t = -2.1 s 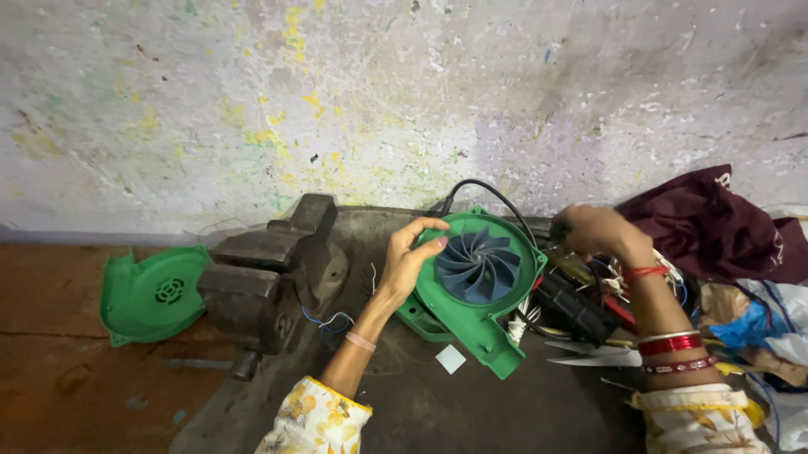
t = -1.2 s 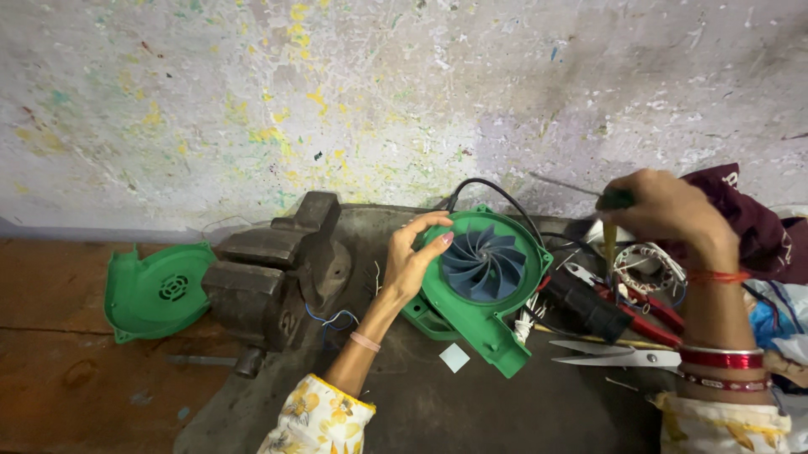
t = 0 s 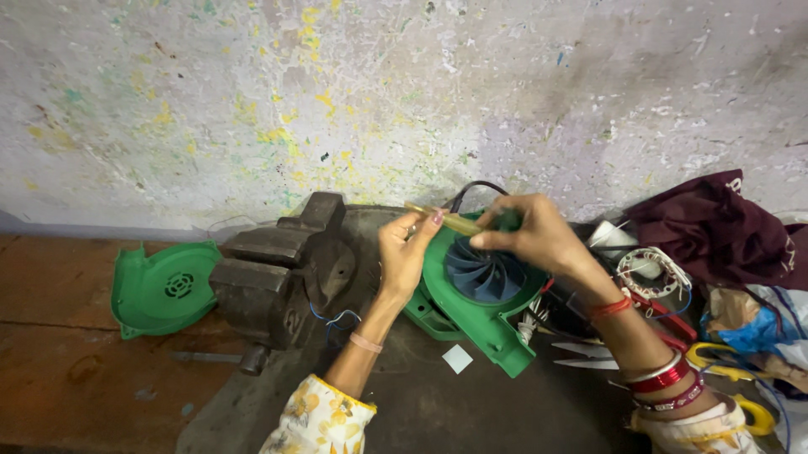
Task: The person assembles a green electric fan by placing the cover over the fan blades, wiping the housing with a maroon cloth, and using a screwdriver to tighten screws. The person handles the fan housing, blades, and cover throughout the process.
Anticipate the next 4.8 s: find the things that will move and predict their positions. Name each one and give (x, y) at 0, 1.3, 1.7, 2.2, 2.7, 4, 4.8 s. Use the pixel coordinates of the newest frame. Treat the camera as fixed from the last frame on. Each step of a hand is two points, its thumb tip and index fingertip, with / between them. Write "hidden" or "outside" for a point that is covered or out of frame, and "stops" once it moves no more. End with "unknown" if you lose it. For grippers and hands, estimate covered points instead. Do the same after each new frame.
green-handled screwdriver: (505, 221) (617, 226) (619, 227) (624, 232) (607, 235) (538, 225) (524, 229)
yellow tester screwdriver: (452, 221) (413, 254) (407, 253) (417, 253) (413, 249) (384, 232) (384, 232)
left hand: (438, 216)/(447, 211) (411, 248)/(406, 252) (408, 241)/(396, 244) (421, 253)/(405, 249) (421, 249)/(402, 250) (451, 207)/(440, 199) (506, 231)/(504, 227)
right hand: (476, 243)/(482, 230) (625, 243)/(614, 222) (625, 244)/(615, 224) (630, 247)/(618, 228) (631, 244)/(609, 232) (537, 243)/(530, 221) (526, 246)/(509, 227)

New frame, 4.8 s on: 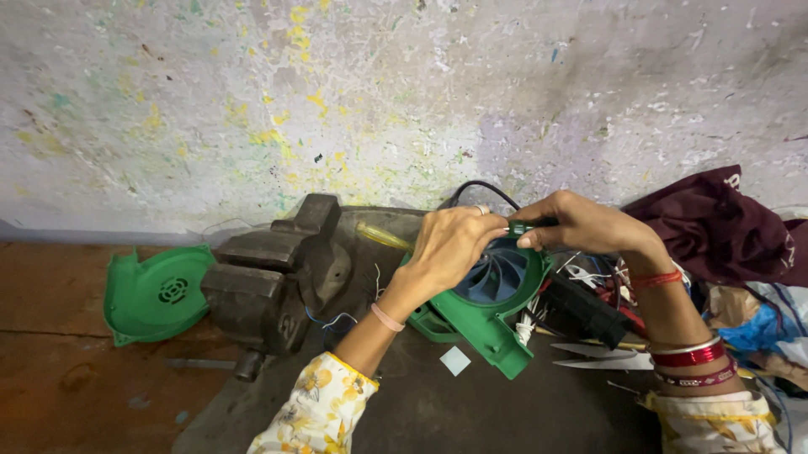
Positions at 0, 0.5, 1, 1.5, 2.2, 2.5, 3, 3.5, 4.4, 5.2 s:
green-handled screwdriver: (520, 230) (521, 218) (523, 205) (529, 203) (538, 206) (536, 203) (499, 188) (499, 196) (646, 162) (491, 209)
left hand: (502, 232)/(500, 228) (496, 221)/(492, 218) (490, 213)/(486, 212) (467, 196)/(463, 212) (455, 193)/(452, 208) (456, 194)/(453, 198) (513, 213)/(515, 188) (494, 209)/(496, 183) (536, 252)/(519, 255) (483, 232)/(492, 205)
right hand: (523, 247)/(505, 227) (536, 235)/(519, 216) (540, 217)/(530, 197) (537, 221)/(531, 198) (538, 227)/(536, 203) (544, 222)/(533, 200) (511, 197)/(494, 200) (534, 168)/(512, 171) (682, 132)/(663, 139) (545, 207)/(540, 198)

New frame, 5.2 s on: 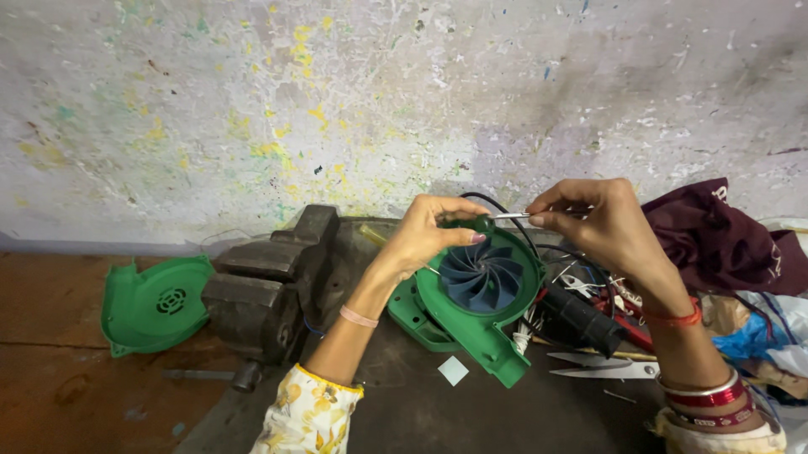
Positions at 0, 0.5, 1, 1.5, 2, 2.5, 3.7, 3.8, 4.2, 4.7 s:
green-handled screwdriver: (487, 221) (485, 224) (487, 237) (480, 229) (481, 229) (467, 218) (497, 184) (504, 189) (530, 231) (604, 233)
yellow tester screwdriver: (377, 237) (377, 237) (377, 237) (377, 237) (377, 237) (377, 237) (377, 237) (377, 237) (399, 259) (405, 261)
left hand: (480, 243)/(488, 216) (475, 243)/(483, 217) (481, 252)/(486, 226) (470, 240)/(470, 231) (478, 245)/(478, 222) (464, 235)/(463, 209) (494, 226)/(483, 212) (506, 231)/(491, 215) (410, 240)/(400, 220) (395, 257)/(391, 254)
right hand: (540, 219)/(534, 210) (541, 224)/(534, 216) (514, 243)/(509, 226) (509, 234)/(505, 222) (499, 235)/(496, 225) (527, 224)/(521, 217) (498, 206)/(481, 198) (499, 205)/(483, 203) (541, 231)/(533, 222) (619, 234)/(615, 223)

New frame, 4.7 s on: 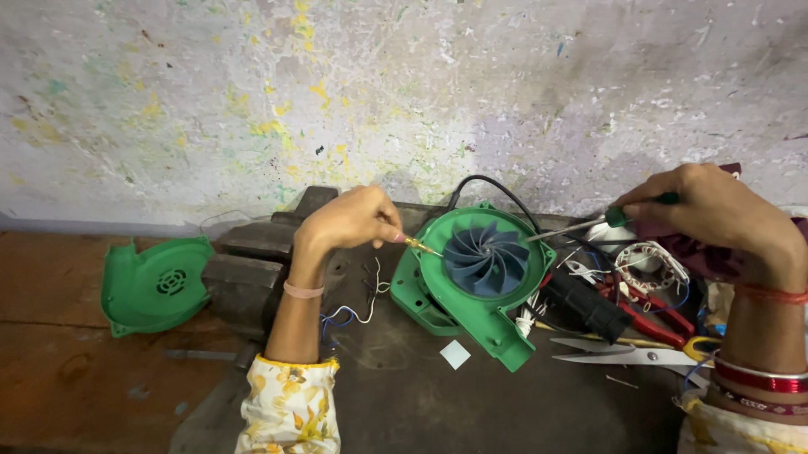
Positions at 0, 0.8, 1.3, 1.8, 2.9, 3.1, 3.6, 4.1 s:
green-handled screwdriver: (614, 217) (609, 226) (603, 221) (602, 221) (572, 221) (610, 226) (596, 248) (590, 254)
yellow tester screwdriver: (412, 241) (417, 244) (422, 240) (426, 238) (422, 259) (409, 229) (421, 235) (431, 238)
left hand: (398, 239)/(394, 236) (409, 245)/(403, 240) (415, 242)/(411, 230) (417, 240)/(412, 229) (413, 258)/(402, 254) (396, 232)/(382, 229) (414, 235)/(401, 229) (427, 237)/(411, 234)
right hand: (629, 218)/(625, 207) (621, 223)/(619, 214) (603, 237)/(603, 212) (610, 233)/(601, 215) (580, 228)/(577, 223) (611, 234)/(613, 222) (612, 252)/(609, 248) (600, 253)/(612, 255)

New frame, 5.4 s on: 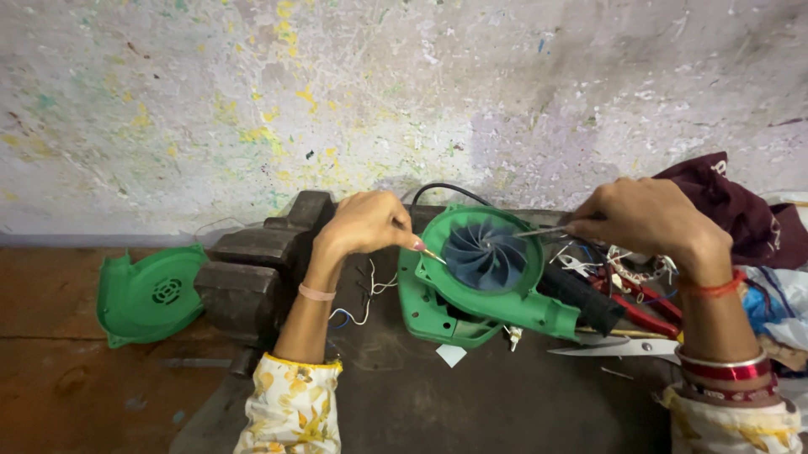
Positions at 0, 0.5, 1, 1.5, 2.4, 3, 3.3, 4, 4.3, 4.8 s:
green-handled screwdriver: (571, 227) (586, 234) (589, 233) (587, 235) (576, 246) (592, 244) (584, 243) (576, 237) (581, 240) (586, 241)
right hand: (576, 230)/(574, 222) (587, 240)/(590, 233) (590, 239)/(583, 231) (592, 239)/(581, 232) (573, 259)/(564, 248) (610, 238)/(605, 240) (605, 241)/(588, 244) (573, 246)/(584, 238) (576, 251)/(586, 236) (581, 250)/(590, 240)

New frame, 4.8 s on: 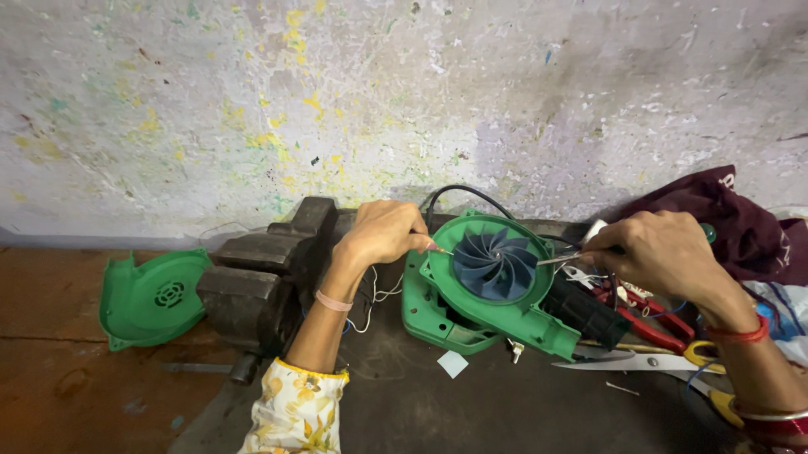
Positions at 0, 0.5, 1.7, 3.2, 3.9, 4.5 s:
green-handled screwdriver: (591, 252) (588, 255) (579, 241) (577, 240) (627, 298) (616, 311)
yellow tester screwdriver: (433, 247) (433, 247) (431, 247) (428, 249) (387, 246) (372, 297)
left hand: (430, 248)/(422, 248) (430, 248)/(423, 248) (427, 250)/(422, 241) (425, 252)/(417, 243) (380, 256)/(371, 253) (386, 268)/(369, 262)
right hand: (586, 261)/(595, 250) (580, 265)/(587, 251) (574, 250)/(575, 239) (578, 245)/(572, 233) (597, 265)/(602, 260) (544, 275)/(556, 262)

